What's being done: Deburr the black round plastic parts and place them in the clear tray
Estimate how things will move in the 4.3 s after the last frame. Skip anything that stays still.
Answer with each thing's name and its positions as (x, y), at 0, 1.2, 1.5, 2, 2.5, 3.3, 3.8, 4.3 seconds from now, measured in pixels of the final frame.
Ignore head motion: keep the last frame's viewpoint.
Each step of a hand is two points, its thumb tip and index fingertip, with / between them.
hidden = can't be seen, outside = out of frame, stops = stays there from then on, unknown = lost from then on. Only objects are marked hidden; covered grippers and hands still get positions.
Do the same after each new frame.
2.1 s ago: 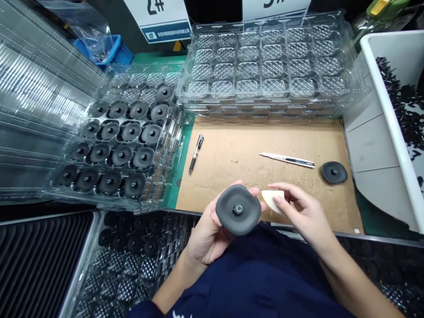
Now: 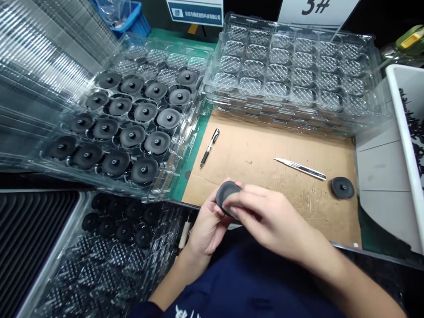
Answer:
black round plastic part: (229, 198) (254, 204) (257, 202) (254, 198) (239, 183) (233, 183) (233, 182) (268, 200)
silver utility knife: (301, 169) (301, 169) (301, 169) (298, 165) (286, 194) (274, 192) (290, 183) (297, 187)
left hand: (232, 201)/(233, 182) (232, 195)/(261, 185) (260, 223)/(230, 172) (260, 216)/(230, 171) (254, 199)/(217, 164) (247, 196)/(216, 175) (248, 199)/(215, 169) (274, 215)/(259, 173)
right hand: (228, 209)/(215, 209) (261, 192)/(254, 185) (276, 188)/(269, 180) (292, 166)/(290, 160) (290, 205)/(283, 190) (281, 203)/(272, 186) (290, 186)/(283, 178) (285, 217)/(279, 196)

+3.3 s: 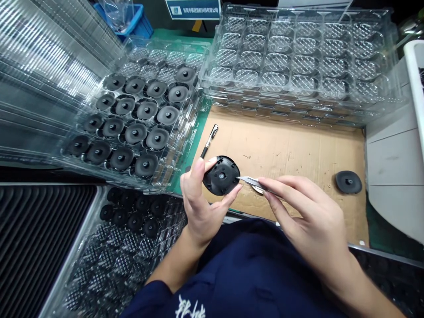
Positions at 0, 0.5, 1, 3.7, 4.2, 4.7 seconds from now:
black round plastic part: (221, 176) (222, 175) (259, 194) hidden hidden hidden
silver utility knife: (265, 185) (287, 178) (293, 178) stops
left hand: (239, 190)/(198, 167) (241, 193)/(198, 162) (266, 209)/(250, 167) outside outside unknown
right hand: (271, 197)/(261, 180) (287, 181)/(280, 172) (277, 211)/(271, 190) unknown

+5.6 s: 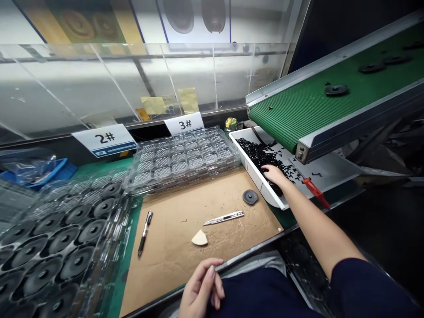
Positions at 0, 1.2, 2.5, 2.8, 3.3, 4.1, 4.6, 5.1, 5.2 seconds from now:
left hand: (214, 267)/(222, 263) (174, 227)/(172, 227) (177, 230)/(176, 228) stops
right hand: (260, 169)/(261, 167) (260, 166)/(261, 165) (267, 155)/(269, 156) (266, 156)/(268, 157) (265, 159)/(267, 160) (265, 165)/(267, 165) (267, 158)/(269, 158) stops

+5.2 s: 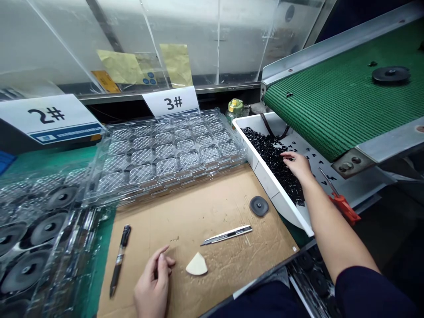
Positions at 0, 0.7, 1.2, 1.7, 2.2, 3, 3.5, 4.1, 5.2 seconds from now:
right hand: (281, 157)/(281, 155) (283, 168)/(284, 167) (277, 164)/(277, 163) (286, 154)/(287, 153) (297, 149)/(298, 149) (294, 151)/(295, 150) (291, 162)/(293, 161) (278, 161)/(278, 161) (294, 151)/(295, 150)

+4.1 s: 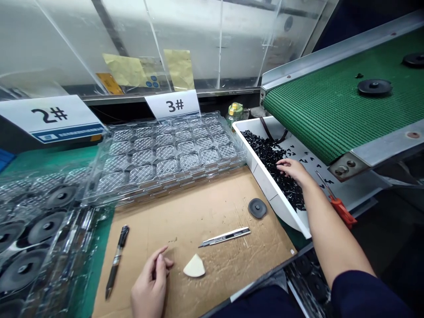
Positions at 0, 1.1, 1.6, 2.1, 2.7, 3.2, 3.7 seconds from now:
right hand: (277, 164)/(277, 164) (293, 154)/(293, 154) (295, 155)/(296, 154) (291, 155)/(292, 154) (289, 159)/(290, 158) (286, 164)/(288, 163) (280, 164)/(283, 162)

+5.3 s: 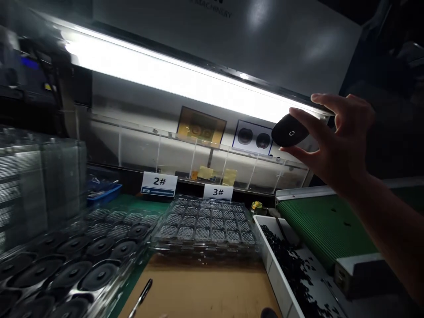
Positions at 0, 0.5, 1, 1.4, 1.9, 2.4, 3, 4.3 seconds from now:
black round plastic part: (291, 132) (273, 310) outside outside outside outside outside outside
right hand: (289, 146)/(293, 111) outside/(262, 282) unknown

